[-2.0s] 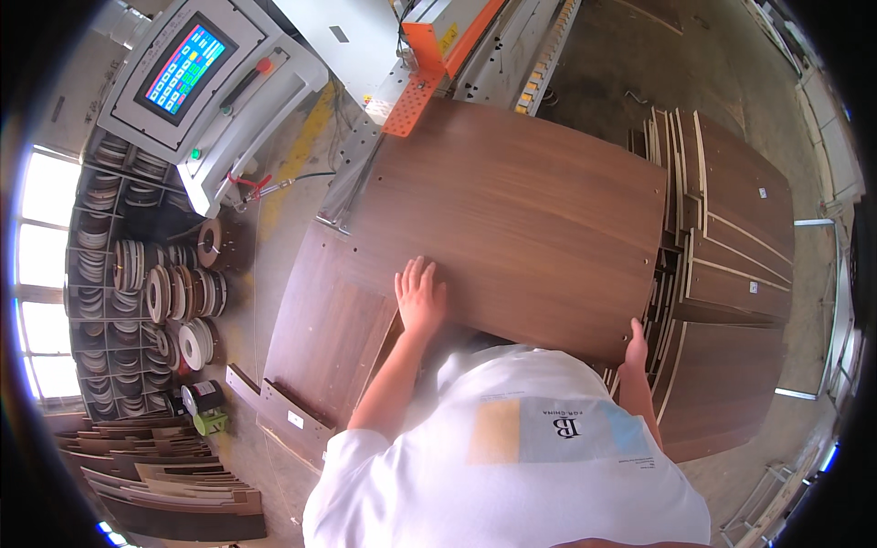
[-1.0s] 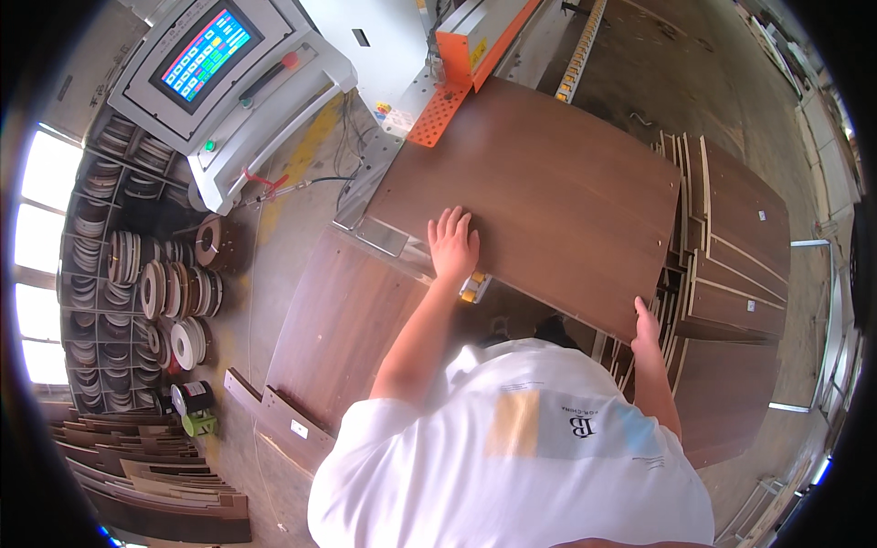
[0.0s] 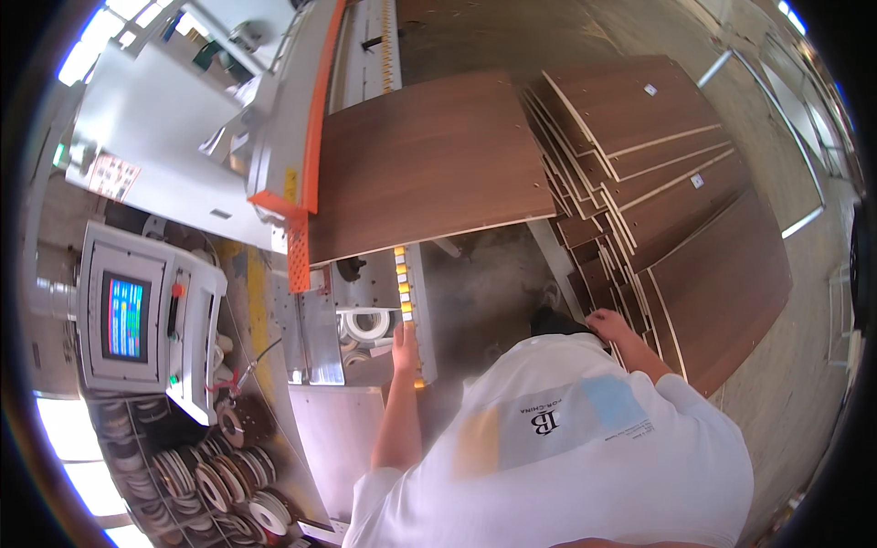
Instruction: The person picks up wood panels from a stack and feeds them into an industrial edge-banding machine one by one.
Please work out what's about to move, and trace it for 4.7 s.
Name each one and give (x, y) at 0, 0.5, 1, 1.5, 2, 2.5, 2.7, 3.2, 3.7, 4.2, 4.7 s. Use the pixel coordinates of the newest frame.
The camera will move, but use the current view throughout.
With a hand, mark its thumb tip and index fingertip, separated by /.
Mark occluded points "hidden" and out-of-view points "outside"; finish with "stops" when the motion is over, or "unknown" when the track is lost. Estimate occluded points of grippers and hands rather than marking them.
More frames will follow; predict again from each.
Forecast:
grooved brown wood panel with white label: (633, 104) (633, 104) (627, 101) (636, 104) (629, 142) (591, 176) (577, 185) (507, 234) (432, 303) (409, 314) (410, 272)
left hand: (407, 325)/(406, 321) (410, 336)/(414, 338) (478, 332)/(466, 316) (518, 297)/(513, 290) (533, 237)/(540, 249) (462, 275)/(464, 291) (442, 281)/(447, 297) (373, 326)/(385, 336) (353, 371)/(345, 369) (409, 378)/(390, 368) (402, 328)/(384, 319)
right hand: (587, 320)/(590, 319) (604, 235)/(609, 233) (624, 191)/(614, 162) (617, 202)/(607, 179) (580, 251)/(578, 230) (694, 211)/(695, 226) (689, 219)/(688, 241) (654, 247)/(648, 263) (601, 292)/(602, 297) (568, 329)/(575, 325) (563, 273)/(567, 273)

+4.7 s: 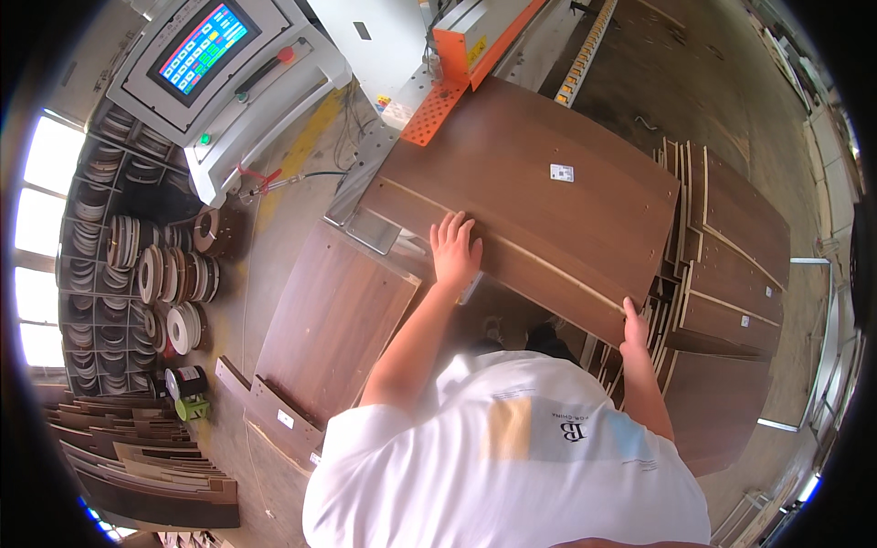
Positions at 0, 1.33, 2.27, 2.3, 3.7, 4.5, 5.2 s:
grooved brown wood panel with white label: (532, 200) (672, 133) stops
wide brown wood panel: (715, 408) (715, 408) (682, 399) (682, 400) (648, 384) (610, 356) (547, 299)
left hand: (478, 241)/(470, 221) (479, 252)/(471, 240) (492, 335)/(489, 317) (494, 342)/(491, 326) (545, 350)/(536, 348) (483, 301)/(474, 311) (382, 279)/(378, 284)
right hand: (628, 300)/(625, 303) (562, 418)/(563, 417) (620, 468)/(611, 468) (622, 470)/(611, 468) (620, 461)/(612, 457) (638, 456)/(622, 458) (635, 405)/(622, 405)

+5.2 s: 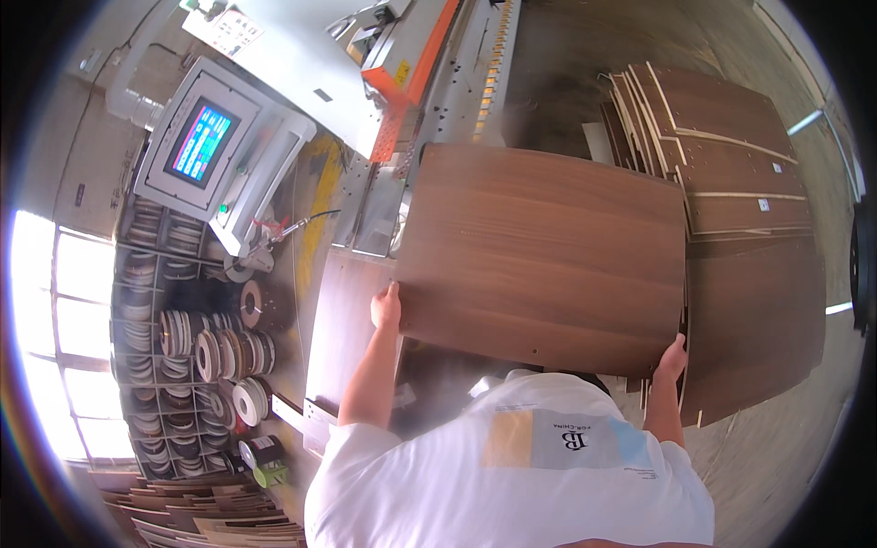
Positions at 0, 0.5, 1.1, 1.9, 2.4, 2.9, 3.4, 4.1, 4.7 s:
wide brown wood panel: (545, 253) (499, 232) (492, 213) (529, 124) stops
long brown wood panel: (754, 318) (754, 318) (754, 318) (754, 318) (754, 318) (734, 311) (736, 313) (712, 335) (672, 312)
left hand: (393, 282)/(395, 290) (399, 305)/(387, 298) (420, 296)/(409, 283) (497, 289)/(504, 285) (499, 334)/(500, 329) (513, 340)/(512, 335) (525, 356)/(528, 349) (617, 345)/(607, 344) (536, 283)/(527, 284)
right hand: (681, 333)/(670, 341) (628, 311)/(630, 310) (624, 284)/(629, 284) (629, 272)/(627, 277) (643, 390)/(639, 393) (686, 409)/(674, 411) (682, 400)/(668, 396) (634, 406)/(623, 408) (711, 413)/(694, 407)

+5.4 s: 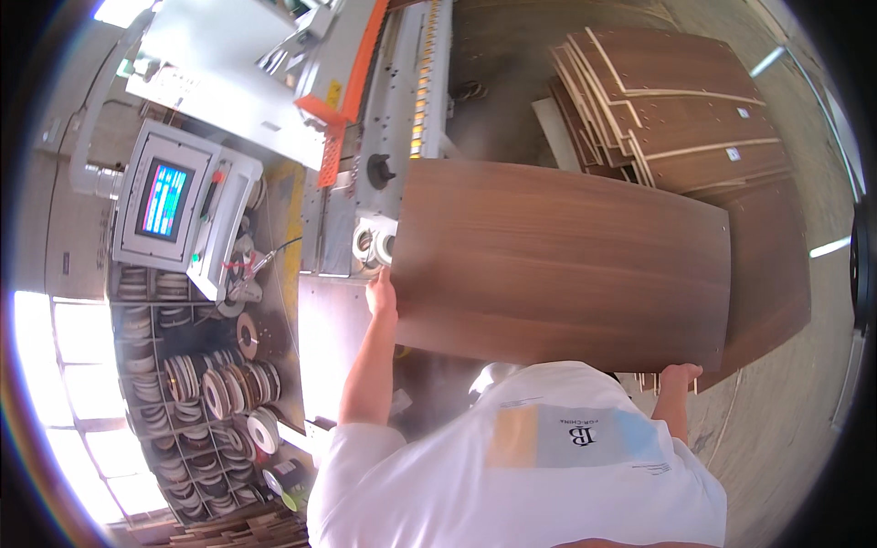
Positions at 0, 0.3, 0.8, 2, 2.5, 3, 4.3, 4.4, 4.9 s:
long brown wood panel: (565, 260) (511, 238) (455, 213) (460, 154) (574, 14) stops
dark brown wood panel: (765, 267) (765, 267) (765, 267) (765, 267) (765, 267) (765, 267) (765, 267) (724, 276) (721, 275)
left hand: (383, 266)/(389, 275) (359, 263)/(365, 276) (389, 271)/(372, 258) (394, 209)/(381, 199) (429, 241)/(413, 227) (430, 245)/(425, 236) (425, 293)/(419, 280) (441, 303)/(442, 296) (500, 343)/(503, 332)
right hand: (698, 359)/(691, 346) (687, 329)/(678, 320) (659, 287)/(645, 278) (622, 205)/(613, 211) (588, 214)/(587, 223) (608, 359)/(611, 360) (691, 385)/(689, 389) (694, 376)/(688, 379) (700, 375)/(685, 374)

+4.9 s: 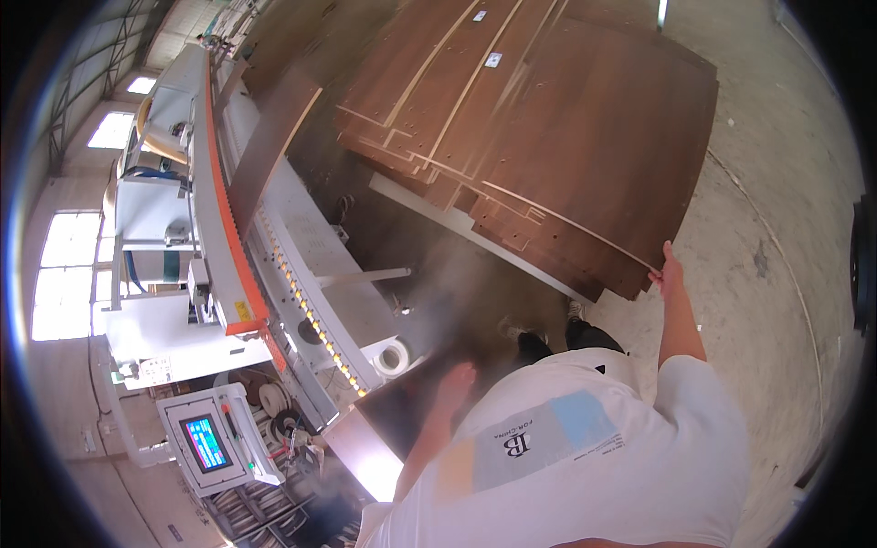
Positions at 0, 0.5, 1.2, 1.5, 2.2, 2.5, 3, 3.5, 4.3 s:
dark brown wood panel: (606, 144) (561, 189) (510, 259) (495, 271) (391, 325) (357, 342) (381, 332) (383, 326) (362, 331)
metal air blow gun with hose: (297, 444) (297, 444) (297, 444) (297, 444) (297, 444) (297, 444) (297, 444) (300, 461) (336, 404)
left hand: (473, 378)/(471, 368) (536, 298)/(540, 294) (434, 366)/(446, 369) (417, 371)/(431, 373) (370, 411)/(388, 413) (357, 418)/(361, 422) (319, 439)/(318, 441) (303, 454)/(306, 457) (342, 404)/(345, 409)
right hand: (666, 240)/(657, 252) (579, 326)/(574, 335) (656, 229)/(663, 234) (658, 219)/(663, 235) (558, 237)/(568, 247) (497, 246)/(511, 251) (476, 252)/(484, 255) (485, 251)/(493, 255) (480, 271)/(488, 272)

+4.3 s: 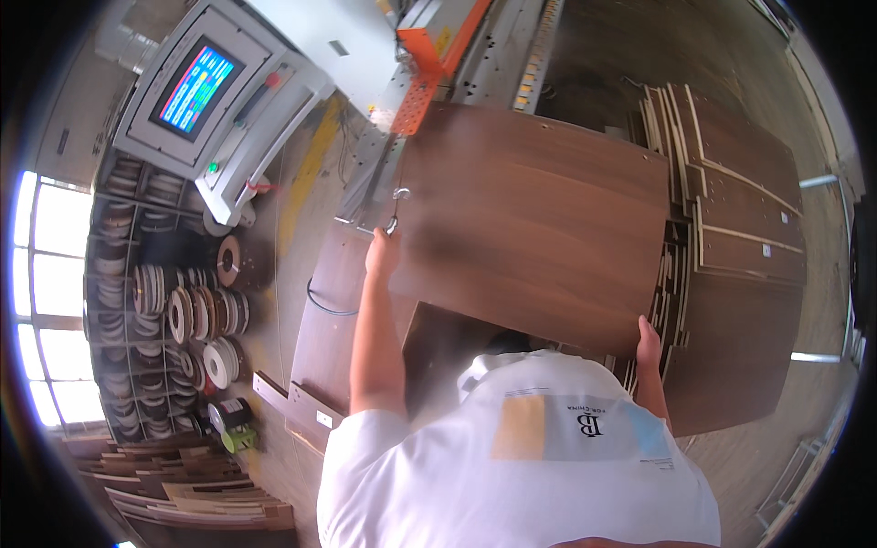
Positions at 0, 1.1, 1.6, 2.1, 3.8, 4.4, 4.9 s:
dark brown wood panel: (534, 226) (551, 276) (548, 283) (530, 282) (672, 173) stops
metal air blow gun with hose: (392, 223) (410, 361) (459, 419) (398, 338) (521, 335) (602, 371) (595, 254)
left hand: (396, 229)/(384, 232) (412, 370)/(398, 369) (457, 428)/(440, 414) (407, 348)/(398, 349) (518, 361)/(507, 346) (592, 370)/(589, 356) (587, 273)/(575, 255)
right hand: (643, 319)/(635, 319) (643, 313)/(631, 310) (639, 312)/(631, 309) (627, 318)/(627, 314) (679, 335)/(670, 333) (579, 420)/(580, 420) (613, 400)/(609, 399)

